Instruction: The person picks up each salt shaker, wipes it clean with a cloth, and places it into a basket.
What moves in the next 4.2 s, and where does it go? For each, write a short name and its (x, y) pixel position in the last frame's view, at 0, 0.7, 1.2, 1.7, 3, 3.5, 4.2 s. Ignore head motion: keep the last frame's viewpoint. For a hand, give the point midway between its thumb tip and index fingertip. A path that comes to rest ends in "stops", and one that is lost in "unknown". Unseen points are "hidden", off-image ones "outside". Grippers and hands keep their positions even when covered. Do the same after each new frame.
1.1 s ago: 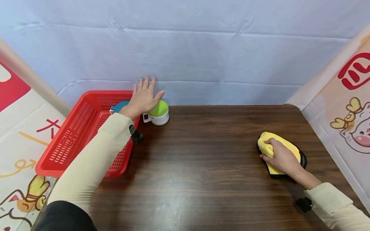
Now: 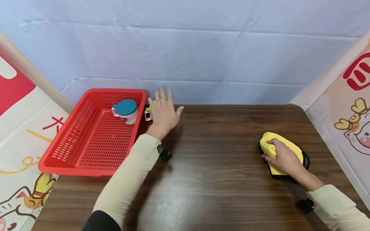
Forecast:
left hand: (180, 99) (173, 112) (163, 114) (157, 112) (160, 113) stops

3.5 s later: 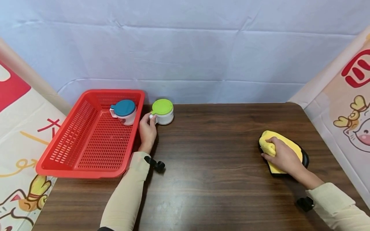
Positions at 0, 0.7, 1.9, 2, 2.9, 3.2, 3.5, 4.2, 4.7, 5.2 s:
white salt shaker with green lid: (163, 112) (164, 113) (163, 114) (164, 114) (175, 112) (180, 113) (183, 114) (189, 113) (194, 113) (197, 113)
yellow cloth with black trim: (283, 152) (284, 152) (283, 152) (283, 152) (283, 152) (283, 152) (282, 150) (282, 145) (283, 147) (270, 148)
left hand: (159, 114) (159, 116) (158, 117) (158, 117) (167, 114) (171, 113) (174, 113) (180, 112) (184, 111) (186, 111)

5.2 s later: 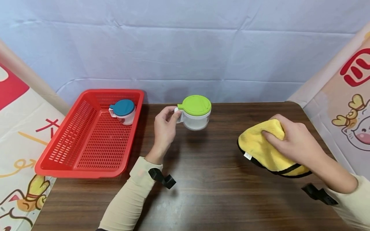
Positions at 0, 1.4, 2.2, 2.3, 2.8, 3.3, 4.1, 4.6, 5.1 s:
white salt shaker with green lid: (196, 112) (205, 111) (206, 111) (206, 111) (205, 111) (203, 112) stops
yellow cloth with black trim: (268, 148) (213, 136) (212, 137) (212, 137) (214, 137) (220, 137) (232, 136) (236, 132) (241, 129)
left hand: (185, 111) (194, 111) (194, 111) (194, 111) (193, 111) (192, 111) (190, 110) stops
right hand: (269, 131) (204, 117) (205, 115) (205, 115) (207, 117) (213, 119) (226, 117) (228, 114) (231, 112)

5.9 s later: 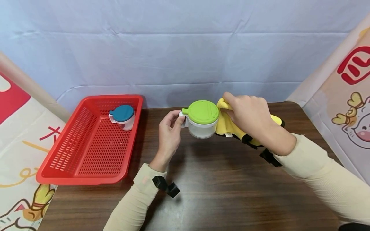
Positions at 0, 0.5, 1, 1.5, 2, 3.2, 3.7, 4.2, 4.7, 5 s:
yellow cloth with black trim: (241, 125) (242, 125) (254, 132) (245, 146) (219, 150) (211, 143) (217, 143) (226, 141) (237, 138) (239, 135)
right hand: (231, 108) (237, 106) (247, 112) (236, 127) (210, 132) (204, 118) (209, 122) (220, 121) (228, 119) (231, 117)

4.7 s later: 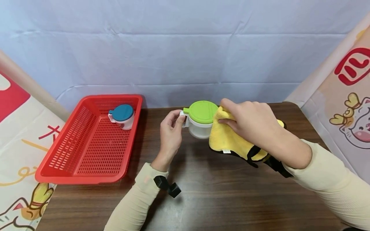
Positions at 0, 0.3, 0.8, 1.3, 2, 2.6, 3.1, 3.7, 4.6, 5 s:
yellow cloth with black trim: (236, 137) (239, 135) (242, 130) (243, 126) (251, 135) (216, 147) (209, 141) (215, 142) (241, 136) (243, 133)
right hand: (228, 119) (231, 117) (231, 111) (233, 106) (242, 111) (205, 122) (201, 118) (207, 122) (229, 122) (230, 119)

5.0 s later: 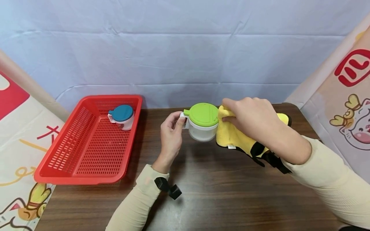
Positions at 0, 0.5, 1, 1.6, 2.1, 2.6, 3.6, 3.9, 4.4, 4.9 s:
yellow cloth with black trim: (243, 133) (243, 129) (247, 122) (246, 131) (241, 121) (236, 115) (223, 102) (219, 101) stops
right hand: (231, 119) (232, 113) (238, 104) (234, 116) (232, 108) (230, 102) (208, 101) (202, 105) stops

